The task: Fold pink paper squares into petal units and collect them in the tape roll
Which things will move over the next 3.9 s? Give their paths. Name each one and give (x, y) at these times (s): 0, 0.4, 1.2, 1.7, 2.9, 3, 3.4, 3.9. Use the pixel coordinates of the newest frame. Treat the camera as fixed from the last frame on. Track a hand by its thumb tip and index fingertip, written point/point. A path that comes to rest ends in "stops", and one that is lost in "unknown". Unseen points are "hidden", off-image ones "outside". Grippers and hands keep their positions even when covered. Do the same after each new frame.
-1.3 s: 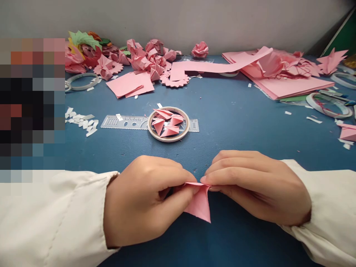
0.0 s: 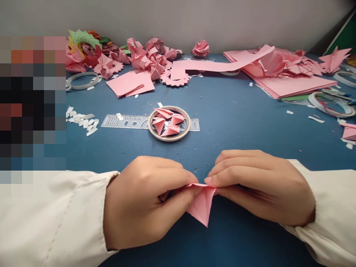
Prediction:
pink paper square being folded: (202, 202) (202, 203) (201, 197) (198, 198) (198, 187) (198, 189) (195, 180) (196, 188)
left hand: (185, 178)/(193, 198) (183, 181)/(194, 203) (183, 179)/(180, 207) (185, 170)/(191, 190) (188, 171)/(183, 202) (188, 171)/(185, 203) (190, 175)/(191, 203) (193, 173)/(189, 211)
right hand: (208, 184)/(209, 192) (209, 184)/(213, 198) (208, 178)/(206, 183) (211, 177)/(209, 189) (206, 182)/(204, 186) (208, 181)/(205, 186) (209, 180)/(202, 190) (205, 185)/(193, 177)

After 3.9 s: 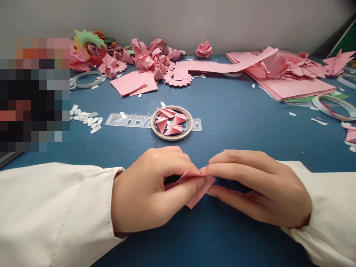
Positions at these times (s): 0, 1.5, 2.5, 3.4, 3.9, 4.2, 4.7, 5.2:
pink paper square being folded: (197, 185) (196, 189) (196, 192) (197, 193) (202, 171) (203, 161) (204, 156) (203, 155)
left hand: (195, 171)/(191, 207) (206, 178)/(195, 205) (201, 174)/(190, 208) (199, 174)/(188, 206) (193, 161)/(178, 193) (199, 167)/(178, 187) (182, 159)/(180, 178) (182, 157)/(188, 166)
right hand: (206, 183)/(195, 175) (208, 184)/(199, 180) (210, 182)/(201, 182) (209, 184)/(202, 186) (217, 168)/(212, 177) (220, 157)/(216, 165) stops

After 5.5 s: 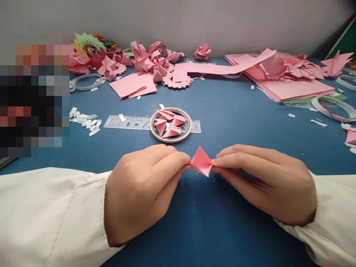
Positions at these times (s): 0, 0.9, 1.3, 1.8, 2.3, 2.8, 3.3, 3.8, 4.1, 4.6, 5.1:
pink paper square being folded: (201, 162) (201, 165) (200, 169) (200, 179) (200, 179) (199, 179) (201, 180) (199, 169) (200, 171) (199, 171) (201, 174)
left hand: (176, 158)/(184, 167) (172, 159)/(180, 170) (173, 164)/(182, 178) (187, 172)/(187, 184) (188, 169)/(191, 180) (192, 168)/(192, 182) (183, 169)/(190, 180) (192, 178)/(201, 176) (192, 176)/(196, 181) (191, 173)/(193, 181) (196, 171)/(197, 182)
right hand: (214, 161)/(214, 170) (214, 160)/(217, 174) (215, 161)/(211, 169) (207, 176)/(206, 184) (210, 173)/(200, 179) (208, 172)/(200, 179) (217, 173)/(220, 191) (209, 177)/(214, 192) (210, 182)/(210, 191) (210, 185)/(208, 184) (209, 180)/(204, 180)

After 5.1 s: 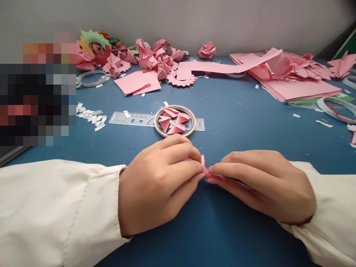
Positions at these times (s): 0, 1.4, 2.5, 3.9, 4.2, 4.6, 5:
left hand: (201, 165)/(201, 176) (205, 176)/(207, 180) (207, 175)/(205, 181) (203, 173)/(206, 176) (202, 170)/(205, 177) (202, 169)/(206, 175) (202, 172)/(203, 179)
right hand: (212, 175)/(208, 175) (207, 166)/(209, 178) (205, 170)/(213, 179) (210, 164)/(207, 178) (209, 170)/(206, 178) (210, 173)/(205, 174) (213, 173)/(208, 175)

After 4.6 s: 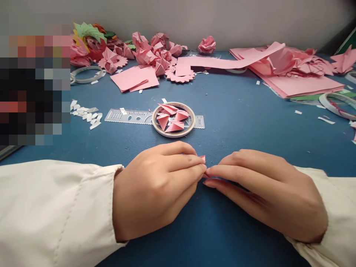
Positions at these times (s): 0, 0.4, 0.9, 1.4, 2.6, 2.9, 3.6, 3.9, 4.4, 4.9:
pink paper square being folded: (205, 169) (205, 171) (207, 170) (205, 180) (208, 196) (211, 199) (213, 200) (211, 205) (215, 201) (216, 202)
left hand: (203, 169)/(207, 175) (202, 171)/(203, 179) (202, 172)/(203, 176) (203, 177)/(207, 180) (196, 168)/(196, 184) (212, 184)/(204, 189) (213, 175)/(196, 196) (217, 186)/(202, 201) (211, 177)/(200, 200) (200, 172)/(203, 198)
right hand: (211, 173)/(205, 173) (214, 172)/(209, 175) (213, 175)/(203, 169) (227, 182)/(206, 180) (209, 176)/(213, 196) (214, 171)/(211, 193) (219, 172)/(224, 204) (218, 175)/(226, 205) (220, 170)/(232, 200) (213, 179)/(222, 197)

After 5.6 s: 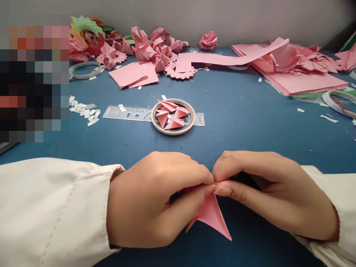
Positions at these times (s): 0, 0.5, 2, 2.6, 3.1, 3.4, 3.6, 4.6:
pink paper square being folded: (211, 210) (212, 205) (205, 168) (204, 177) (208, 176) (206, 171) (206, 173) (201, 197)
left hand: (202, 180)/(199, 210) (199, 175)/(198, 203) (175, 164)/(178, 184) (189, 165)/(195, 179) (197, 172)/(204, 176) (195, 179)/(208, 179) (193, 178)/(203, 186) (205, 175)/(200, 194)
right hand: (204, 180)/(217, 195) (202, 180)/(211, 190) (219, 156)/(211, 167) (215, 168)/(206, 175) (220, 178)/(220, 193) (220, 180)/(217, 196) (220, 180)/(218, 195) (213, 210)/(209, 195)

